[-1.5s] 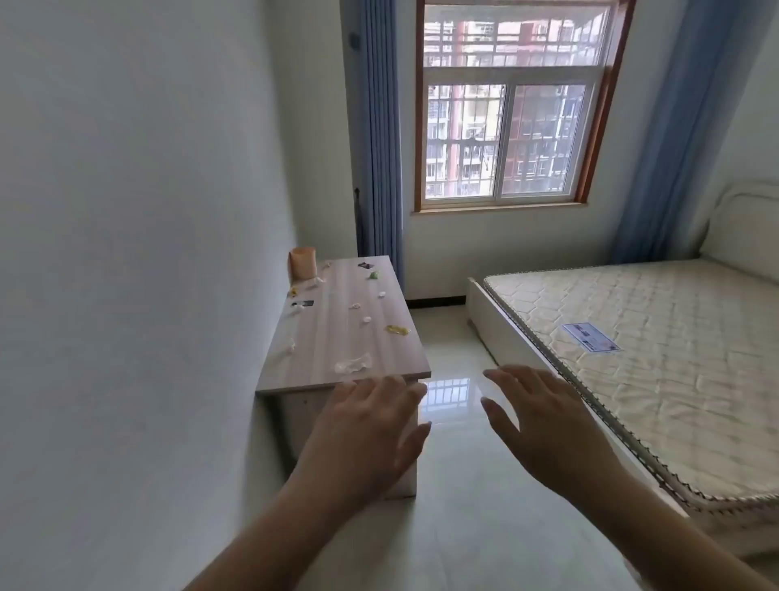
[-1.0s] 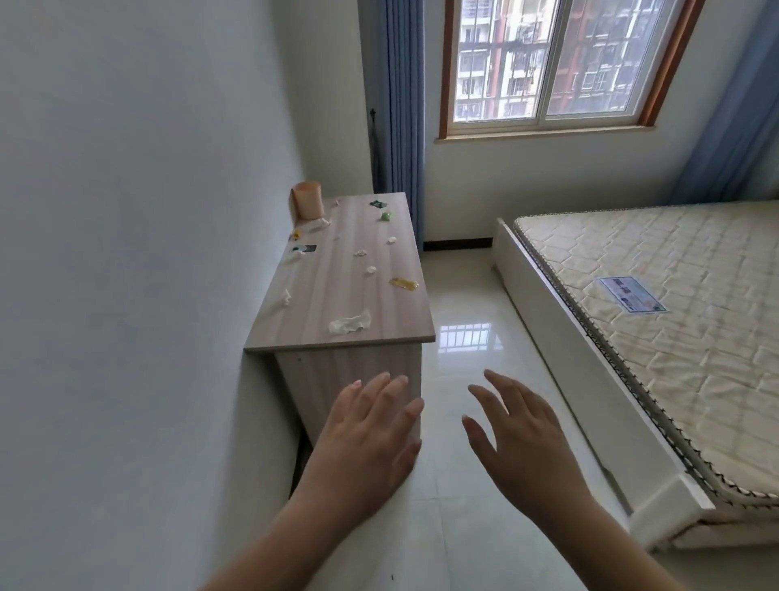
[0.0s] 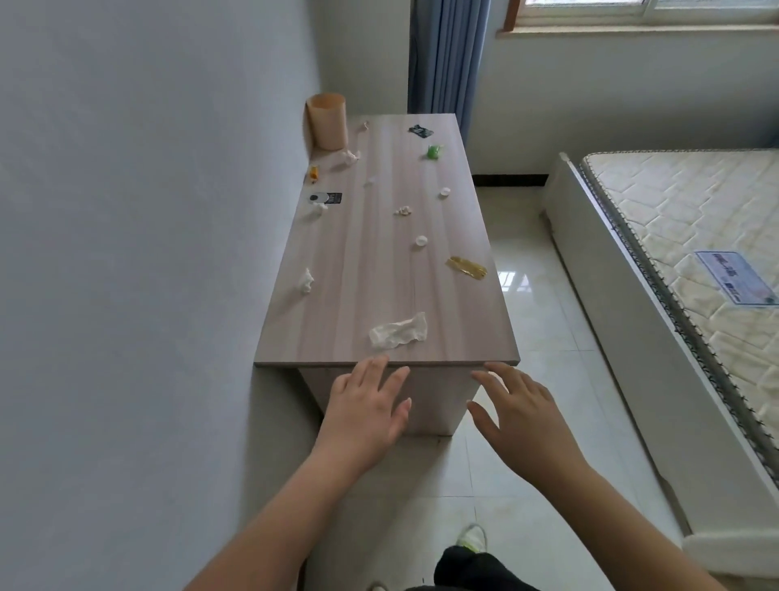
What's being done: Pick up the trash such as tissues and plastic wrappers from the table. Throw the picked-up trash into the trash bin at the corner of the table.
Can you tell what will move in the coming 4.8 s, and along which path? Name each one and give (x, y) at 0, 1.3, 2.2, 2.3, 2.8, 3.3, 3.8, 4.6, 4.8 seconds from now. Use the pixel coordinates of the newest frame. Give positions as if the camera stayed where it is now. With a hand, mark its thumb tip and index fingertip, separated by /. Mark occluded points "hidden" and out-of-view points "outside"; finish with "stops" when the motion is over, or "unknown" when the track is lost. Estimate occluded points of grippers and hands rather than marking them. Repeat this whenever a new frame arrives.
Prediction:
twisted white tissue: (304, 281) (304, 281) (309, 285) (314, 288) (350, 263) (374, 245) (408, 251) hidden hidden
flat yellow wrapper: (466, 267) (450, 257) hidden hidden hidden hidden hidden hidden hidden
left hand: (408, 399)/(404, 364) (388, 331)/(390, 326) (317, 292)/(306, 289) (316, 289)/(309, 290) (353, 262)/(357, 259) (379, 242)/(379, 243) (414, 248)/(414, 249) (455, 260)/(454, 262) (477, 268)/(475, 269)
right hand: (473, 405)/(477, 376) (458, 272)/(455, 253) (449, 278)/(447, 280) (450, 273)/(446, 277) (427, 239)/(441, 251) (417, 242)/(413, 236) (448, 250)/(450, 253) (502, 257)/(519, 272) (514, 268)/(528, 279)

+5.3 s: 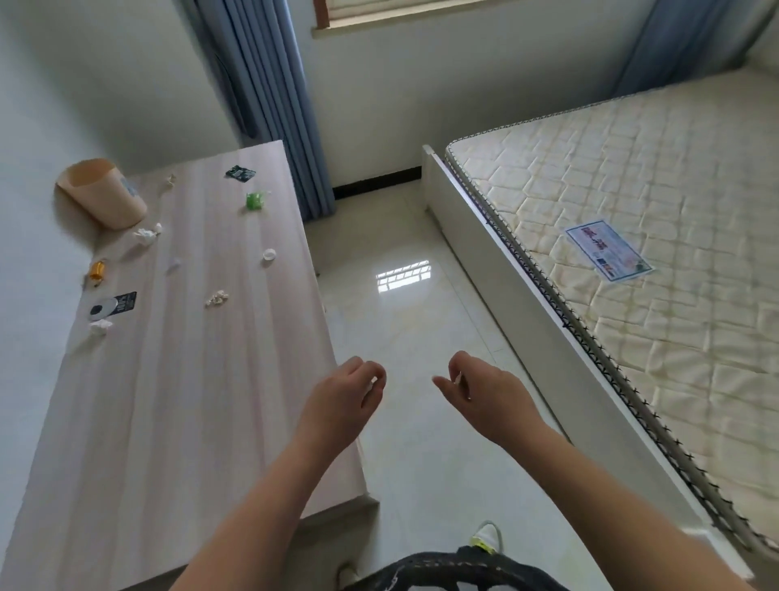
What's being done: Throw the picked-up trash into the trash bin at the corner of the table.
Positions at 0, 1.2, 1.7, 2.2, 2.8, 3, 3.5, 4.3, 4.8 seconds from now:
left hand: (378, 382)/(379, 379) (389, 213)/(388, 216) (347, 182)/(344, 186) (307, 145)/(306, 148) (214, 155)/(213, 156) (188, 147)/(188, 151) (155, 152)/(144, 147) (136, 160)/(122, 154) (92, 161)/(84, 160)
right hand: (438, 380)/(462, 384) (437, 217)/(446, 221) (387, 174)/(394, 177) (349, 127)/(356, 124) (247, 129)/(253, 125) (226, 132)/(231, 127) (158, 126)/(162, 121) (85, 172)/(80, 172) (100, 147)/(91, 146)

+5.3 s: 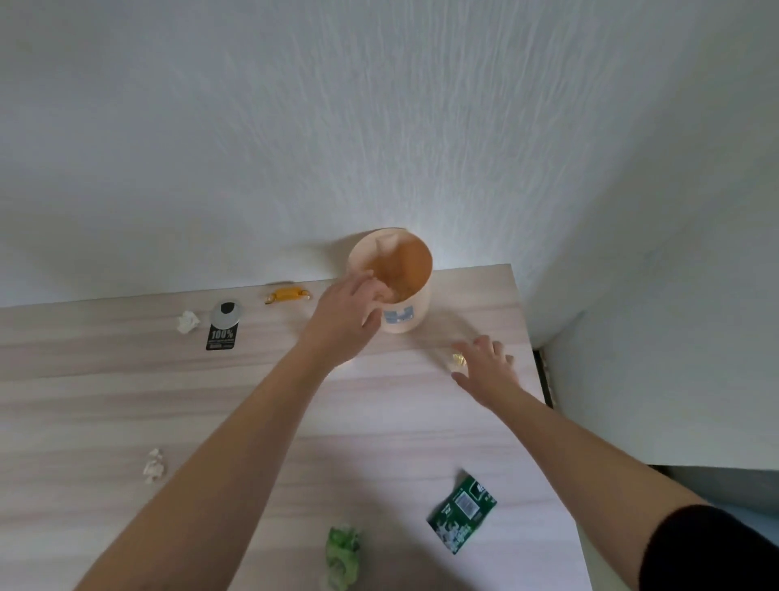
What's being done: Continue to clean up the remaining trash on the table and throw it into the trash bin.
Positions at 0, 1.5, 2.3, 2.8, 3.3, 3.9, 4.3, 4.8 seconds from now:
crumpled gold wrapper: (460, 361) (446, 513) (445, 478) (401, 327) hidden hidden hidden hidden
dark green packet: (463, 512) (457, 511) (453, 490) (411, 335) (394, 285) hidden hidden hidden
light green plastic wrapper: (343, 556) (346, 551) (319, 535) (338, 401) (350, 294) (400, 287) stops
left hand: (375, 309)/(383, 287) outside/(353, 543) (293, 550)/(299, 541) (318, 420)/(311, 410) (319, 306)/(337, 273) (385, 271)/(393, 243) (293, 359)/(301, 327) (178, 448)/(179, 414)
right hand: (455, 372)/(458, 346) (421, 530)/(455, 481) (453, 504)/(451, 502) (407, 337)/(412, 362) (406, 273)/(395, 246) (450, 306)/(445, 283) (350, 356)/(344, 343) (309, 378)/(300, 342)

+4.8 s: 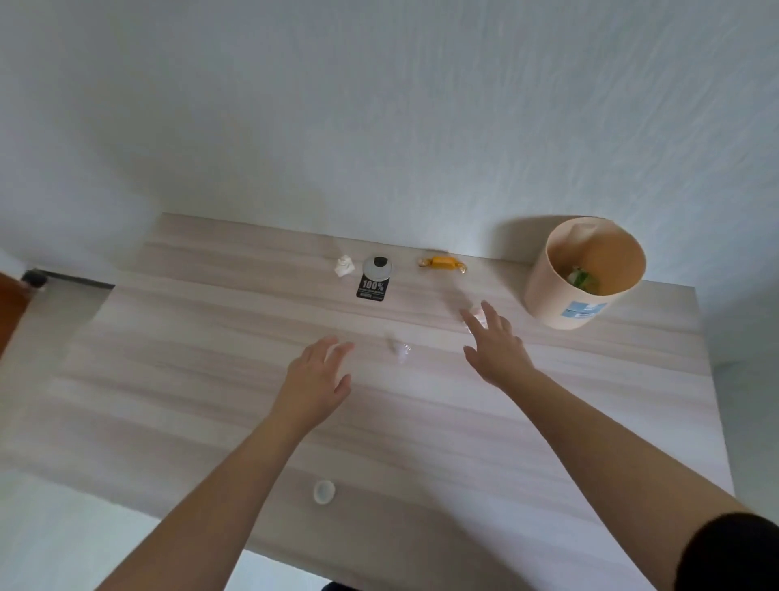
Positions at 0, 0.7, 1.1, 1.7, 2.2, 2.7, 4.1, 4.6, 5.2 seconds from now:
white bottle cap: (324, 491) (324, 491) (324, 491) (324, 491) (324, 491) (324, 491) (424, 367) (586, 255) hidden
crumpled off-white paper scrap: (294, 380) (288, 367) (282, 379) (273, 399) (264, 418) (255, 448) hidden hidden hidden
clear plastic scrap: (400, 350) (400, 350) (391, 363) hidden hidden hidden hidden hidden hidden
left hand: (347, 378)/(349, 347) (305, 392)/(309, 376) (291, 394)/(303, 392) (302, 409)/(294, 410) (265, 375)/(263, 408) (265, 414)/(254, 436) (437, 363)/(401, 372) (594, 255)/(589, 232) (605, 262)/(602, 243)
right hand: (468, 348)/(465, 311) (401, 348)/(408, 354) (401, 374)/(398, 359) (411, 434)/(416, 445) (420, 485)/(437, 523) (426, 504)/(424, 520) (612, 429)/(597, 471) (653, 263)/(639, 256) (662, 266)/(649, 248)

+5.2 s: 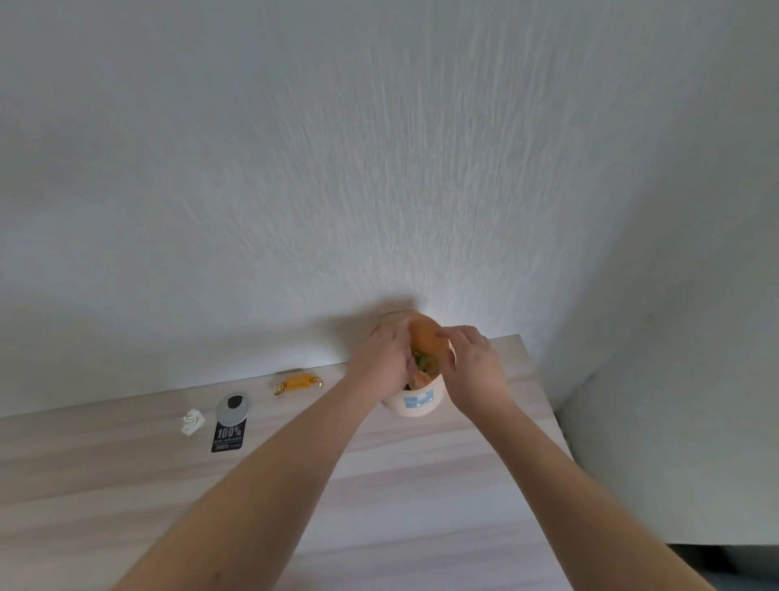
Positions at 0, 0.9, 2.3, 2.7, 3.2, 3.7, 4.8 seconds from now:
small white tissue ball: (191, 422) (191, 422) (188, 416) (191, 453) hidden hidden hidden
orange candy wrapper: (298, 383) (298, 383) (290, 386) (292, 414) (270, 478) outside (432, 485)
left hand: (415, 353)/(410, 335) (231, 446)/(245, 423) (186, 442)/(204, 408) (181, 458)/(192, 447) (126, 546)/(137, 544) outside (327, 526)/(330, 526)
right hand: (451, 349)/(439, 334) (339, 455)/(339, 419) (282, 404)/(280, 377) (301, 419)/(294, 402) (264, 505)/(263, 480) outside (409, 506)/(431, 495)

